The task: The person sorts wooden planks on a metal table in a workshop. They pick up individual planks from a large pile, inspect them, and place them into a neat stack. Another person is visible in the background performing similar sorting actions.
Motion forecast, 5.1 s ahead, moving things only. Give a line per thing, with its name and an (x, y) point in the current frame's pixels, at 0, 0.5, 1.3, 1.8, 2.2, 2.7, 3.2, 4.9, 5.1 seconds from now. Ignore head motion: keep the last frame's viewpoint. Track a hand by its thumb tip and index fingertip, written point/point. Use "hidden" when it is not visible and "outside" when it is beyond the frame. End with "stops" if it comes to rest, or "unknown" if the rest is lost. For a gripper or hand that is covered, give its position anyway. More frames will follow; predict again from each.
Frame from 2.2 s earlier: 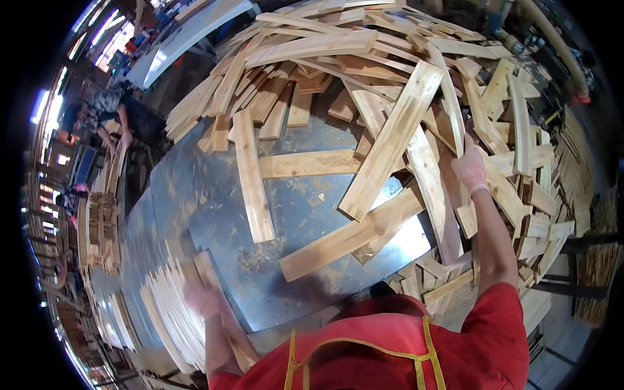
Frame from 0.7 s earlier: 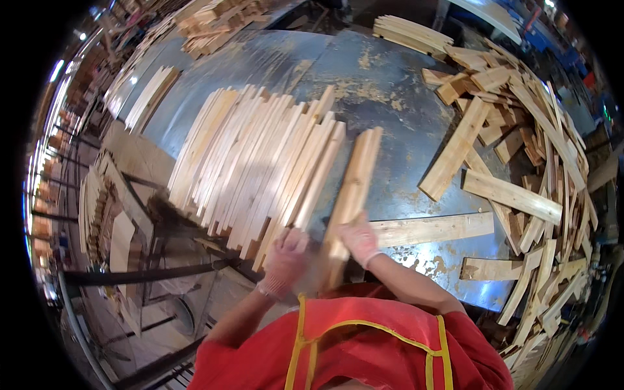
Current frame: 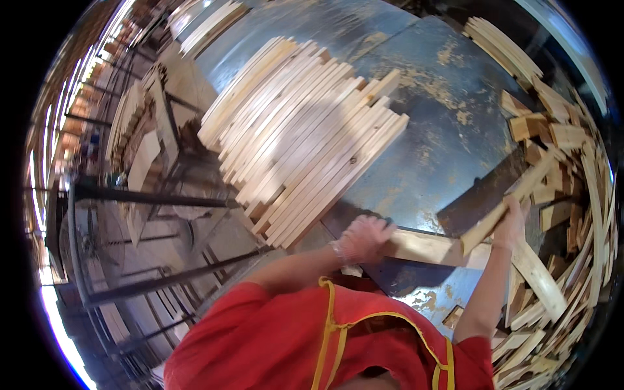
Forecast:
wooden plank: (434, 250) (362, 180) (349, 175) hidden hidden hidden hidden hidden hidden
wooden plank: (507, 203) (376, 185) (362, 186) hidden hidden hidden hidden hidden hidden
wooden plank: (509, 195) (359, 184) (356, 180) hidden hidden hidden hidden hidden hidden
wooden plank: (536, 278) (536, 278) (536, 278) (536, 278) (536, 278) (536, 278) (536, 278) (390, 110) (401, 163)
wooden plank: hidden hidden hidden hidden (534, 266) (534, 266) (524, 296) (384, 176) (412, 176)
wooden plank: hidden hidden hidden hidden hidden hidden (488, 356) (509, 235) (492, 200)
left hand: (383, 253)/(389, 232) (306, 241)/(302, 232) (320, 160)/(314, 148) (288, 155)/(284, 124) (259, 110)/(256, 89) (367, 172)/(386, 148) (516, 237)/(547, 219) (341, 120)/(343, 107) (355, 196)/(357, 168)
right hand: (507, 201)/(521, 194) (370, 217)/(376, 196) (435, 61)/(428, 57) (335, 194)/(343, 197) (277, 123)/(309, 133) (507, 294)/(508, 300) (518, 338)/(517, 332) (504, 259)/(520, 243) (495, 192)/(503, 193)

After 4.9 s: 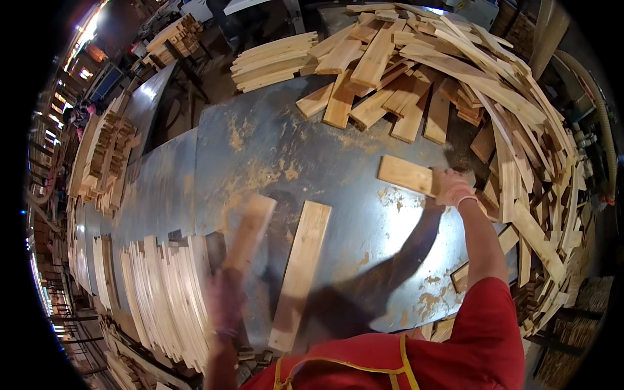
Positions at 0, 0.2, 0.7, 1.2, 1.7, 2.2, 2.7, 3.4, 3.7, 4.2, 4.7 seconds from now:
wooden plank: (246, 244) (296, 261) (211, 291) hidden hidden hidden hidden hidden hidden hidden hidden
wooden plank: (300, 275) (315, 251) (219, 287) hidden hidden hidden hidden hidden hidden hidden hidden
wooden plank: (424, 181) (378, 195) (225, 288) hidden hidden hidden hidden hidden hidden hidden hidden
wooden plank: hidden hidden hidden (537, 205) (523, 206) (427, 248) (270, 299) (236, 319) (236, 319) (236, 319) hidden
wooden plank: hidden hidden hidden hidden (525, 198) (450, 211) (279, 284) (242, 315) (242, 315) (242, 315) hidden
wooden plank: hidden hidden hidden (554, 120) (554, 120) (554, 120) (554, 120) (503, 186) (496, 194) (415, 268) (238, 333)
wooden plank: hidden hidden hidden hidden (508, 216) (508, 216) (508, 216) (508, 216) (508, 216) (408, 256) (245, 326)
left hand: (234, 281)/(225, 272) (301, 309)/(279, 296) (250, 336)/(227, 319) (268, 295)/(249, 270) (491, 219)/(481, 200) (396, 295)/(398, 282) (283, 304)/(271, 301) (359, 296)/(349, 265) (420, 248)/(412, 211) (378, 305)/(361, 286) (247, 333)/(233, 328)
right hand: (442, 200)/(438, 172) (371, 195)/(380, 174) (231, 310)/(241, 302) (485, 242)/(475, 233) (522, 220)/(516, 210) (422, 274)/(420, 256) (302, 344)/(300, 324) (528, 171)/(534, 177) (492, 192)/(497, 180) (391, 276)/(389, 260) (402, 284)/(402, 269)

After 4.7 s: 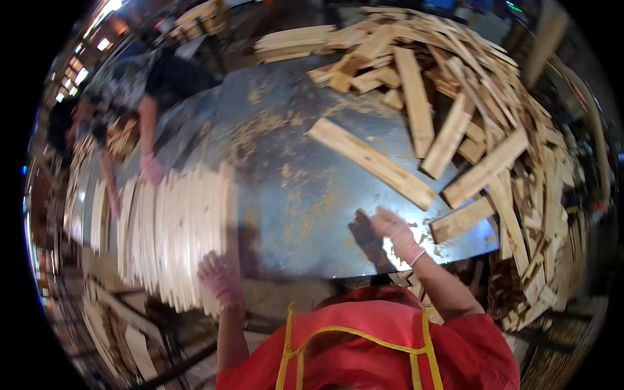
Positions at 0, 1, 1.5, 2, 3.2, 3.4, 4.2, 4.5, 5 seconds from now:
wooden plank: (463, 219) (463, 219) (463, 219) (463, 219) (463, 219) (463, 219) (458, 220) (414, 232) (344, 241)
wooden plank: (220, 239) (241, 220) hidden hidden hidden hidden hidden hidden hidden
wooden plank: (229, 239) (250, 221) hidden hidden hidden hidden hidden hidden hidden
wooden plank: (372, 163) (372, 163) (372, 163) (366, 156) (259, 212) (212, 234) hidden hidden (200, 247)
wooden plank: (486, 169) (396, 175) (274, 213) (231, 227) hidden hidden hidden hidden hidden
wooden plank: (449, 135) (452, 137) (332, 202) (238, 232) hidden hidden hidden hidden hidden
wooden plank: (414, 100) (414, 100) (414, 100) (414, 100) (314, 215) (248, 236) stops
wooden plank: hidden hidden hidden hidden hidden hidden (511, 228) (508, 219) (472, 226)
left hand: (228, 260)/(216, 252) (384, 203)/(383, 201) (290, 233)/(282, 233) (238, 250)/(220, 239) (262, 241)/(262, 228) (213, 256)/(213, 246) (391, 248)/(399, 218) (396, 252)/(395, 227) (347, 269)/(340, 253)
right hand: (381, 220)/(382, 212) (445, 156)/(451, 159) (331, 244)/(332, 234) (393, 187)/(403, 175) (314, 256)/(315, 241) (254, 283)/(261, 262) (450, 231)/(446, 212) (488, 238)/(502, 222) (460, 237)/(472, 232)

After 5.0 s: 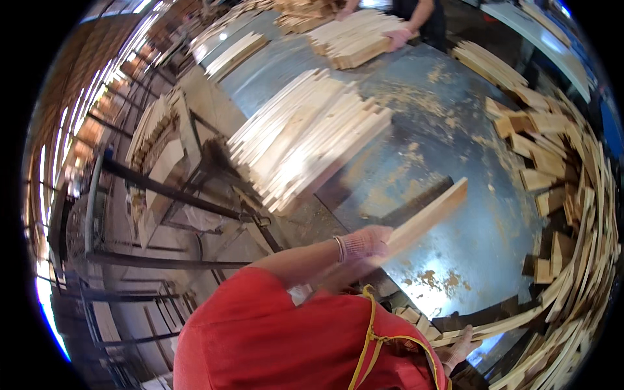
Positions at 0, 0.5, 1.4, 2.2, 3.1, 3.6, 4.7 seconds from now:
wooden plank: (405, 234) (346, 159) (367, 157) hidden hidden hidden hidden
wooden plank: (487, 328) (434, 248) (373, 153) hidden hidden hidden hidden
wooden plank: hidden hidden hidden (570, 277) (516, 302) (431, 233) (379, 164)
wooden plank: hidden hidden hidden hidden (558, 283) (558, 283) (506, 220)
wooden plank: hidden hidden hidden hidden (565, 324) (565, 324) (494, 227)
wooden plank: hidden hidden hidden hidden (520, 344) (520, 344) (514, 284)
left hand: (386, 254)/(392, 240) (346, 201)/(348, 170) (281, 140)/(277, 133) (525, 258)/(518, 243) (503, 266)/(500, 266) (397, 245)/(401, 232) (475, 218)/(485, 193)
right hand: (472, 326)/(481, 333) (438, 239)/(450, 246) (458, 251)/(453, 248) (536, 372)/(531, 372) (489, 302)/(487, 294) (371, 271)/(375, 260) (505, 283)/(501, 276)

